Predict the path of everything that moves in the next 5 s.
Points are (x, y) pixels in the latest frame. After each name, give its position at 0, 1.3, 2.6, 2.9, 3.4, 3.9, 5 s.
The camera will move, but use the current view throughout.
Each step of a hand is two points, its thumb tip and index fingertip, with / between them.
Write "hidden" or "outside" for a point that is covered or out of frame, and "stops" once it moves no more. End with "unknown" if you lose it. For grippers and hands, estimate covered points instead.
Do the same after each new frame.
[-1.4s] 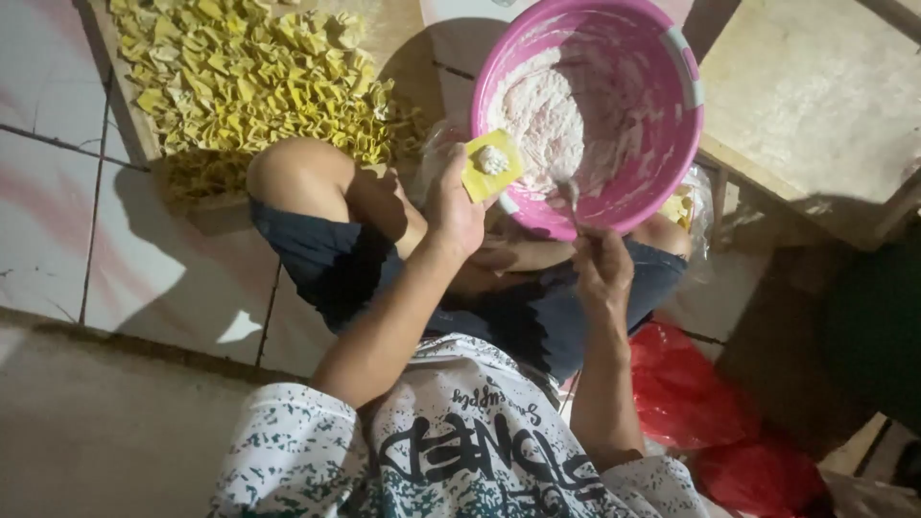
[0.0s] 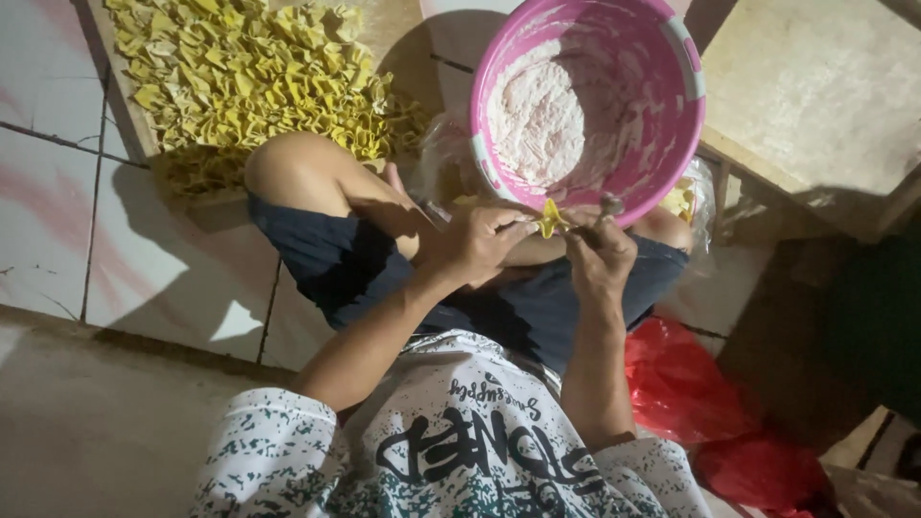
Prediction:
metal fork: (610, 207) (575, 154) (574, 158) (568, 152) (568, 153) (577, 162) (571, 160)
yellow dumpling wrapper: (548, 219) outside hidden hidden hidden hidden hidden
left hand: (540, 229)/(538, 225) outside (360, 23)/(361, 29) (334, 30)/outside outside/(361, 14) (346, 22)/(357, 0) (339, 24)/(348, 10)
right hand: (557, 226)/(569, 209) (556, 194)/(552, 221) (551, 196)/(549, 194) (546, 193)/(542, 197) (549, 194)/(543, 201) (555, 203)/(554, 194) (551, 199)/(548, 211)

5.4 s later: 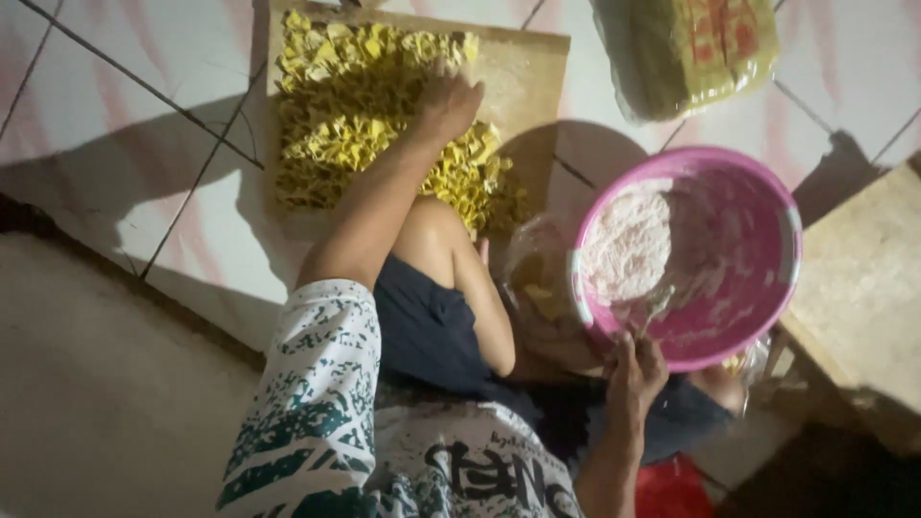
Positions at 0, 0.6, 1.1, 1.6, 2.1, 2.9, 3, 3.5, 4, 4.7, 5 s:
metal fork: (656, 307) (678, 315) (688, 326) (683, 318) (663, 314) (630, 307) (623, 308) (617, 324) (622, 345) (671, 341) (688, 342)
yellow dumpling wrapper: hidden hidden (575, 330) (608, 326) (592, 298) (602, 292) (617, 299) (627, 317) (610, 313) (617, 352) (626, 352)
left hand: (482, 86)/(462, 125) (548, 302)/(542, 305) (586, 328)/(576, 308) (597, 326)/(585, 332) (599, 294)/(589, 287) (597, 270)/(600, 266) (614, 271)/(608, 270) (651, 311)/(629, 288) (612, 292)/(612, 291) (650, 348)/(638, 350) (620, 380)/(624, 354)
right hand: (625, 332)/(618, 341) (641, 344)/(633, 345) (649, 368)/(664, 341) (689, 351)/(679, 334) (660, 343)/(659, 341) (635, 361)/(641, 345) (621, 357)/(630, 343) (630, 374)/(629, 354) (644, 392)/(637, 373) (630, 354)/(637, 348) (637, 360)/(655, 348)

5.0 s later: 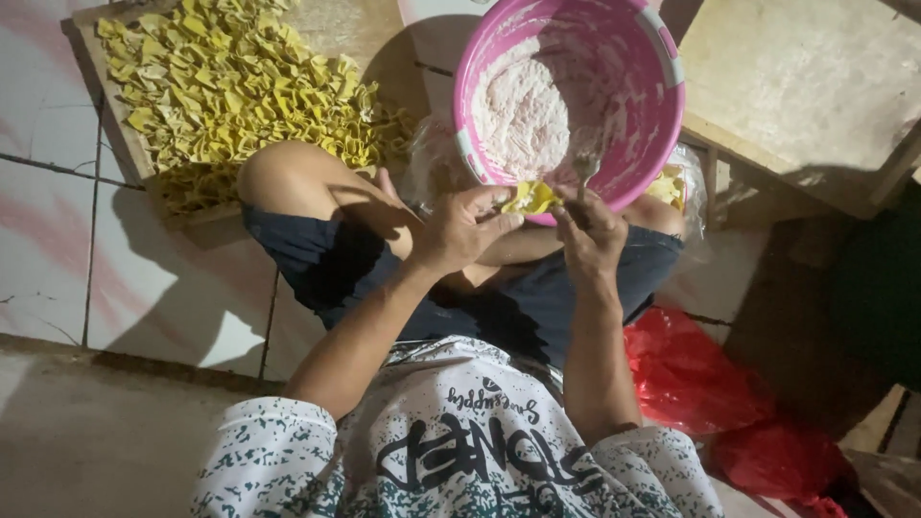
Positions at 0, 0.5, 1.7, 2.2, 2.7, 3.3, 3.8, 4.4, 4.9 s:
metal fork: (586, 167) (580, 169) (619, 177) (602, 178) (599, 178) (568, 168) (570, 165) hidden hidden
yellow dumpling wrapper: hidden hidden hidden hidden hidden (462, 201) (467, 177) (474, 178) (460, 176)
left hand: (522, 220)/(519, 196) (516, 203)/(519, 212) (420, 145)/(422, 156) (468, 194)/(467, 201) (455, 195)/(458, 194) (459, 189)/(458, 193) (473, 184)/(469, 159) (471, 167)/(456, 158) (451, 154)/(455, 158)
right hand: (549, 207)/(560, 188) (542, 218)/(546, 205) (592, 213)/(589, 203) (577, 218)/(576, 205) (576, 222)/(575, 212) (555, 214)/(553, 205) (591, 190)/(579, 173) (572, 198)/(571, 197) (575, 212)/(578, 206)

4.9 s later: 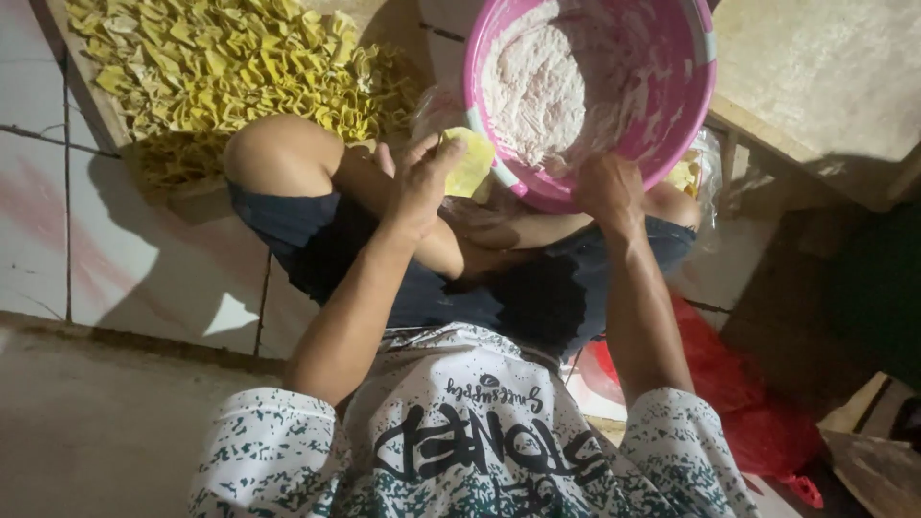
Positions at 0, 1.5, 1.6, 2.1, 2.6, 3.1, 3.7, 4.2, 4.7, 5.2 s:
metal fork: hidden (545, 189) (549, 184) (538, 189) (567, 166) (555, 169) (552, 173) (548, 178) (525, 173) (602, 174)
yellow dumpling wrapper: (466, 161) (497, 146) (494, 142) (502, 155) (481, 139) (472, 150) (467, 149) (467, 153) (485, 155) (534, 197)
left hand: (458, 137)/(461, 141) (503, 116)/(504, 115) (498, 113)/(499, 114) (504, 121)/(502, 122) (462, 112)/(469, 118) (456, 115)/(458, 119) (451, 116)/(458, 115) (446, 126)/(454, 122) (450, 126)/(469, 122) (532, 162)/(533, 164)
right hand: (581, 196)/(584, 189) (578, 226)/(565, 205) (580, 227)/(569, 211) (575, 230)/(564, 213) (597, 199)/(592, 185) (552, 177)/(564, 176) (576, 190)/(585, 192) (571, 192)/(562, 180) (551, 218)/(548, 220) (544, 208)/(555, 195)

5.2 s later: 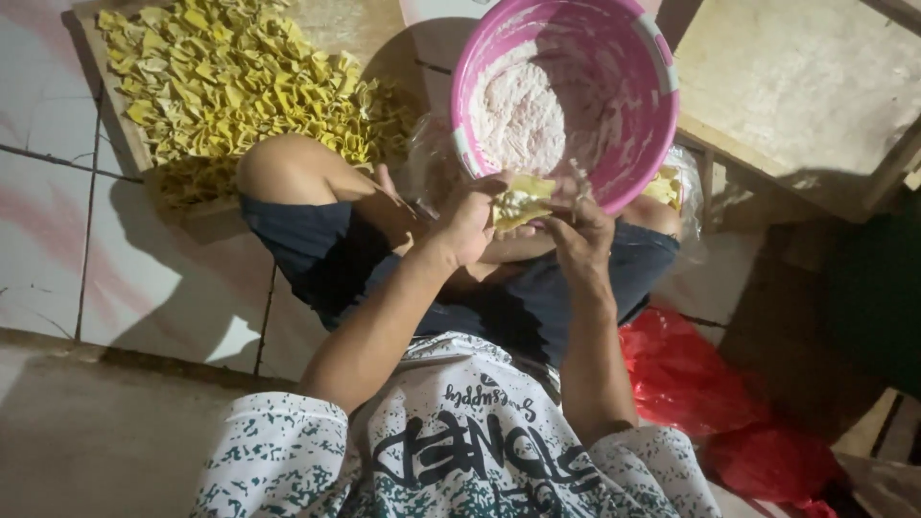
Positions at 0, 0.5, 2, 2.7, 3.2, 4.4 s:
metal fork: (580, 178) (605, 179) (596, 157) (606, 176) (590, 186) (532, 175)
yellow dumpling wrapper: (520, 201) (536, 202) (371, 53) hidden hidden hidden
yellow dumpling wrapper: hidden hidden hidden hidden (446, 187) (482, 166)
left hand: (515, 167)/(518, 172) (521, 243)/(520, 199) (361, 58)/(374, 59) (460, 203)/(462, 202) (442, 173)/(443, 175) (472, 136)/(471, 131)
right hand: (530, 212)/(539, 199) (553, 212)/(565, 198) (567, 200)/(564, 215) (578, 213)/(576, 208) (621, 208)/(608, 206) (564, 205)/(553, 193)

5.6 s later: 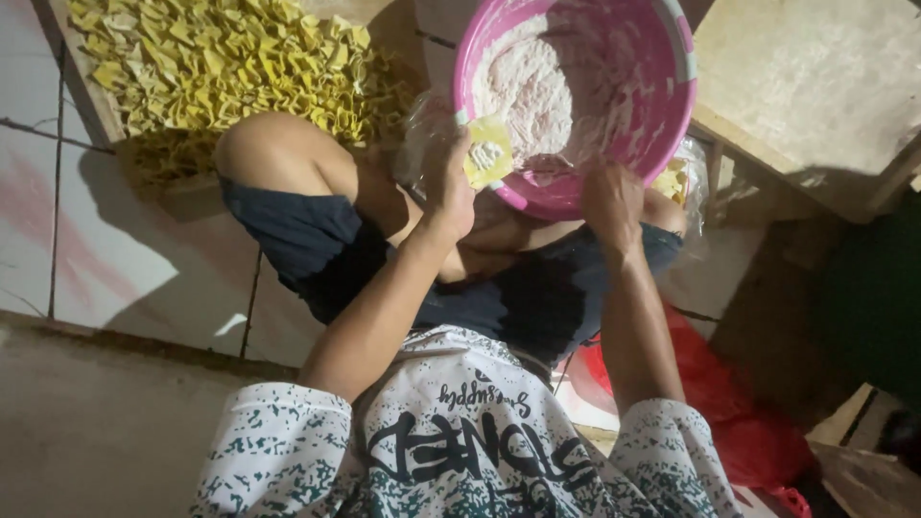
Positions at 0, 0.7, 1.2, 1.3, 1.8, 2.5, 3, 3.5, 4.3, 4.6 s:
metal fork: hidden (524, 173) (525, 166) (520, 175) (530, 182) (614, 162) (568, 166) (600, 148) (516, 180) (553, 134)
pink plastic basin of filling: (574, 98) (574, 98) (574, 98) (574, 98) (574, 98) (574, 98) (574, 98) (574, 98) (574, 98) (602, 60)
yellow dumpling wrapper: (486, 152) (499, 148) (513, 148) (504, 153) (485, 151) (554, 196) (543, 210) hidden hidden hidden
left hand: (478, 113)/(478, 125) (490, 121)/(494, 134) (502, 116)/(495, 126) (501, 113)/(492, 126) (468, 117)/(471, 120) (538, 209)/(538, 188) (539, 224)/(549, 199) (421, 58)/(424, 82) (441, 191)/(440, 178) (472, 163)/(464, 174)
right hand: (591, 180)/(590, 174) (550, 207)/(540, 192) (553, 206)/(544, 190) (558, 212)/(544, 196) (567, 219)/(559, 207) (562, 200)/(574, 182) (542, 209)/(547, 201) (570, 193)/(568, 182) (516, 215)/(534, 191) (544, 185)/(560, 169)

